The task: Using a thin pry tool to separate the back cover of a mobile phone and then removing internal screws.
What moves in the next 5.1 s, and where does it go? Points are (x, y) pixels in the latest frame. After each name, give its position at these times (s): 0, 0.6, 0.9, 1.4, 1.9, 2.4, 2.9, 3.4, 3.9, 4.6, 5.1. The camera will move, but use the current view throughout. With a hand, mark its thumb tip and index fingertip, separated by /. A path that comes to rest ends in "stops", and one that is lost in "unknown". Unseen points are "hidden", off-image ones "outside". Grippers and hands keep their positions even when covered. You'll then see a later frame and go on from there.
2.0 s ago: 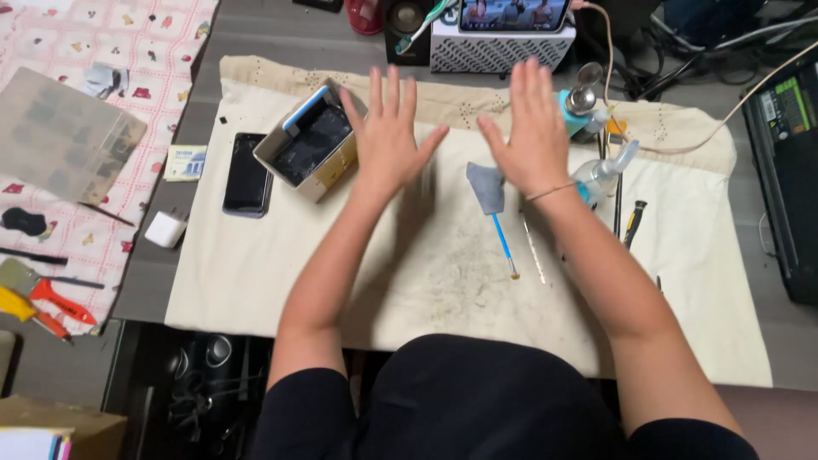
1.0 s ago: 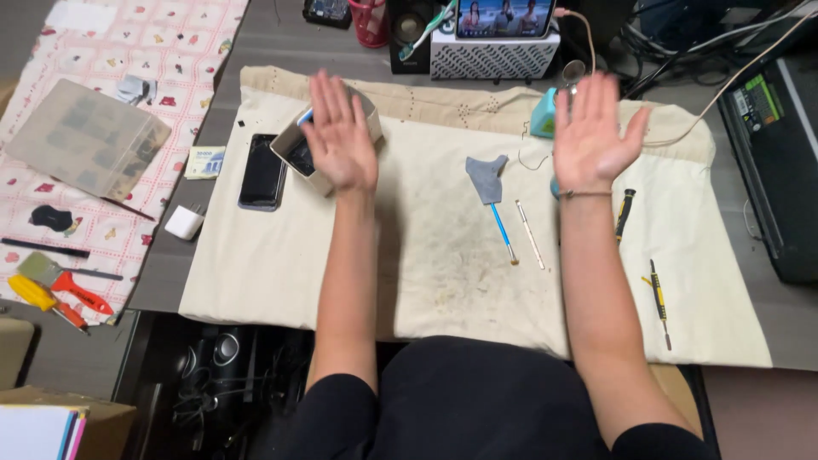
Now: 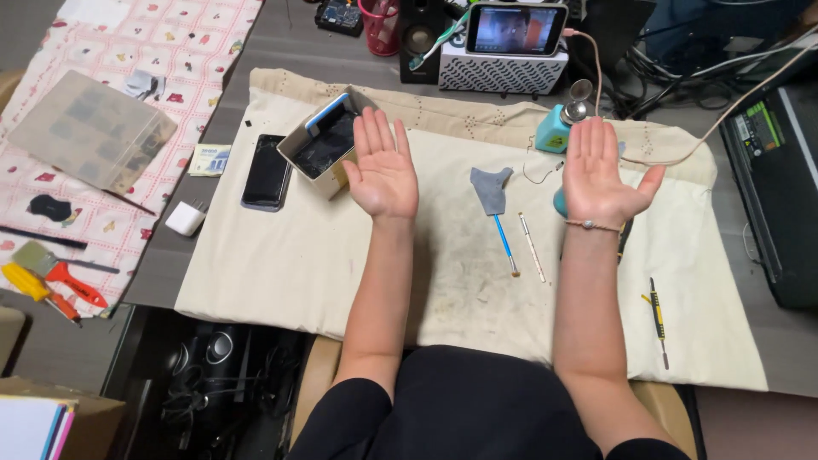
black phone with cracked screen: (325, 148) (325, 148) (325, 148) (325, 148) (325, 148) (346, 132) (323, 116) (467, 194) (471, 198) (483, 195) (466, 194)
left hand: (340, 161)/(358, 118) (320, 160)/(268, 149) (303, 159)/(255, 143) (292, 170)/(246, 143) (359, 148)/(376, 115) (357, 145)/(352, 110) (335, 114)/(305, 91) (447, 190)/(415, 148) (459, 200)/(419, 148) (439, 184)/(477, 177) (452, 183)/(453, 190)
right hand: (661, 166)/(607, 125) (485, 232)/(504, 200) (507, 237)/(508, 209) (489, 230)/(495, 208) (497, 238)/(497, 216) (503, 241)/(510, 218) (489, 243)/(492, 221) (486, 213)/(504, 183) (482, 222)/(512, 185) (471, 227)/(519, 208) (589, 247)/(602, 236)

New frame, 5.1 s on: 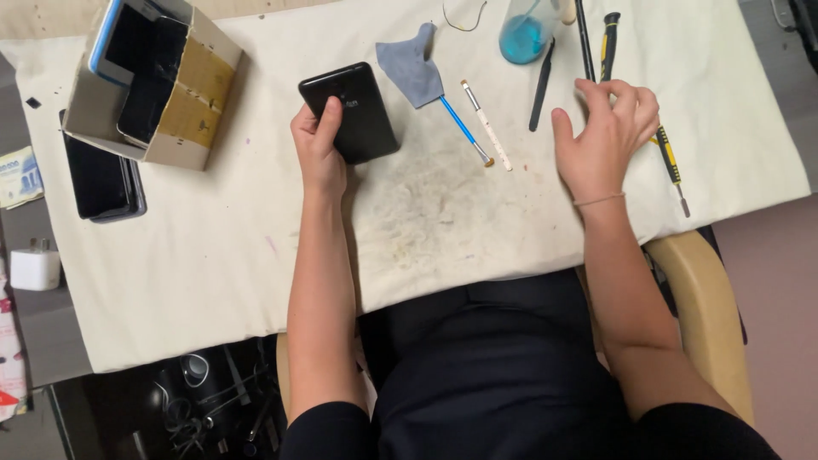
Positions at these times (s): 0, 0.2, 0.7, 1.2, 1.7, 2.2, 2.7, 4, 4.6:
black phone with cracked screen: (351, 114) (359, 119) (384, 140) (336, 137) (365, 125) (380, 128) (379, 127) (387, 133) (368, 126)
yellow and black double-ended pry tool: (667, 156) (667, 156) (674, 147) (688, 109) (500, 125) (431, 116) (426, 137) (406, 124) (390, 112)
left hand: (335, 98)/(343, 105) (343, 112)/(346, 79) (434, 163)/(377, 119) (341, 125)/(290, 110) (335, 98)/(340, 67) (309, 90)/(376, 71) (318, 146)/(377, 83) (332, 156)/(382, 89) (306, 145)/(362, 82)
right hand: (559, 111)/(575, 88) (626, 95)/(630, 80) (673, 164)/(687, 178) (681, 124)/(721, 80) (510, 174)/(538, 96) (458, 121)/(462, 98) (460, 146)/(455, 122) (447, 122)/(447, 108) (420, 104)/(413, 95)

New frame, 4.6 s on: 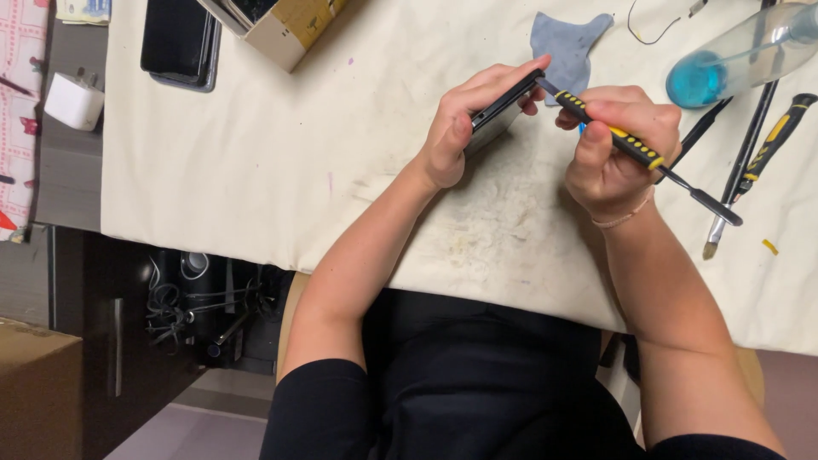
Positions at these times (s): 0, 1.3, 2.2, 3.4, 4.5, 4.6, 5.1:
yellow and black double-ended pry tool: (613, 133) (599, 147) (593, 149) (581, 163) (573, 169) (574, 169) (563, 165)
left hand: (462, 113)/(545, 64) (455, 101)/(545, 63) (451, 105)/(534, 55) (466, 106)/(535, 61) (455, 139)/(536, 60) (456, 147)/(535, 63) (474, 130)/(535, 66)
right hand: (601, 122)/(595, 105) (586, 140)/(585, 125) (585, 141)/(573, 132) (571, 155)/(568, 145) (551, 172)/(543, 150) (553, 167)/(544, 150) (551, 164)/(539, 149)

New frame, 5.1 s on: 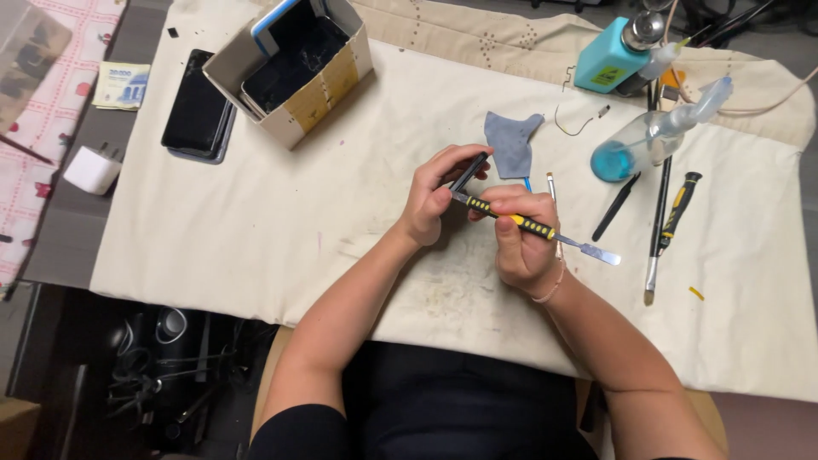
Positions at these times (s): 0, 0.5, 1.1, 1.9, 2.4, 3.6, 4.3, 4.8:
black phone with cracked screen: (468, 175) (468, 175) (469, 175) (467, 174) (471, 179) (465, 180) (464, 170) (446, 174)
yellow and black double-ended pry tool: (513, 218) (517, 222) (519, 218) (524, 217) (514, 242) (527, 218) (529, 218) (547, 171)
left hand: (443, 193)/(488, 149) (446, 190)/(489, 149) (450, 190)/(489, 149) (447, 189)/(488, 148) (454, 203)/(491, 151) (440, 177)/(489, 146) (441, 207)/(485, 138) (465, 181)/(447, 137)
right hand: (503, 217)/(494, 208) (506, 219)/(497, 212) (512, 215)/(503, 206) (516, 213)/(506, 206) (489, 247)/(497, 226) (505, 212)/(504, 208) (508, 213)/(506, 204) (543, 170)/(533, 159)

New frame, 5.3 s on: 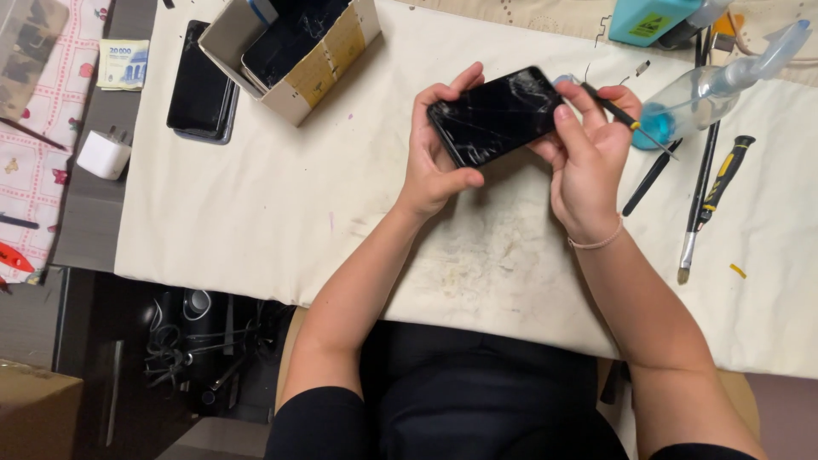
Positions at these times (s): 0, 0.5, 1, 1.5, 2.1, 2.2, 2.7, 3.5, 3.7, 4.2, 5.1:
black phone with cracked screen: (496, 116) (521, 134) (455, 123) (434, 112) (450, 117) (450, 120) (447, 120) (496, 198) (471, 161) (460, 153) (465, 156)
yellow and black double-ended pry tool: (616, 112) (607, 129) (581, 153) (548, 151) (510, 181) (520, 172) (577, 146) (576, 129) (604, 132) (539, 164) (539, 164)
left hand: (480, 180)/(455, 99) (530, 183)/(496, 94) (475, 133)/(426, 100) (438, 111)/(399, 100) (464, 122)/(414, 99) (469, 124)/(416, 99) (461, 123)/(409, 106) (505, 188)/(557, 177) (431, 117)/(509, 129) (434, 112)/(475, 120) (456, 111)/(479, 123)
right hand: (563, 108)/(602, 99) (542, 134)/(596, 121) (566, 148)/(560, 110) (540, 151)/(533, 132) (495, 169)/(487, 157) (503, 165)/(496, 152) (548, 152)/(545, 126) (519, 167)/(562, 141) (659, 149)/(591, 86) (511, 164)/(507, 153) (513, 161)/(506, 156)

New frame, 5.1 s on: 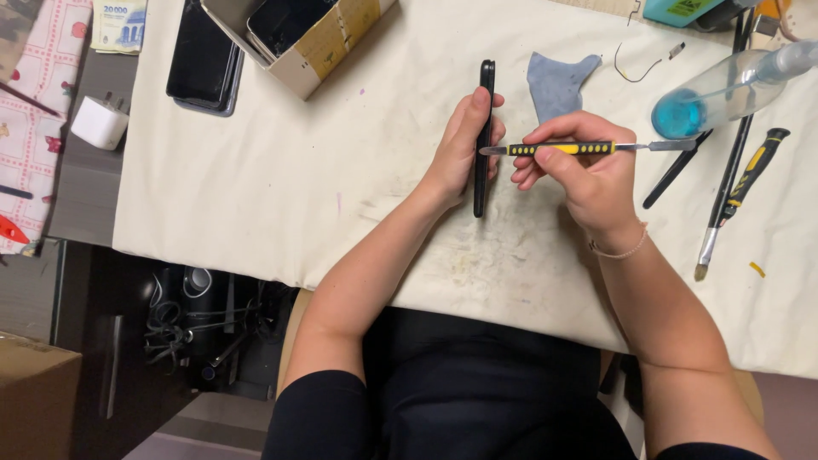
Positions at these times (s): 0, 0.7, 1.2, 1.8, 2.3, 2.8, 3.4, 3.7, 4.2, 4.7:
black phone with cracked screen: (483, 138) (477, 133) (469, 132) (463, 132) (452, 125) (443, 119) (433, 117) (416, 107) (551, 113) (514, 161)
yellow and black double-ended pry tool: (564, 149) (568, 150) (549, 155) (541, 171) (534, 183) (534, 193) (521, 190) (584, 144) (662, 111) (596, 126)
left hand: (478, 89)/(500, 103) (472, 85)/(488, 106) (462, 82)/(486, 105) (459, 78)/(481, 103) (440, 70)/(471, 100) (427, 64)/(458, 96) (414, 62)/(446, 96) (363, 86)/(412, 81) (550, 206)/(523, 99) (467, 185)/(551, 84)
right hand: (536, 146)/(529, 140) (542, 143)/(538, 139) (514, 153)/(521, 140) (504, 173)/(516, 156) (504, 179)/(507, 169) (498, 187)/(504, 181) (480, 196)/(498, 183) (575, 128)/(569, 114) (614, 92)/(645, 94) (534, 147)/(588, 126)

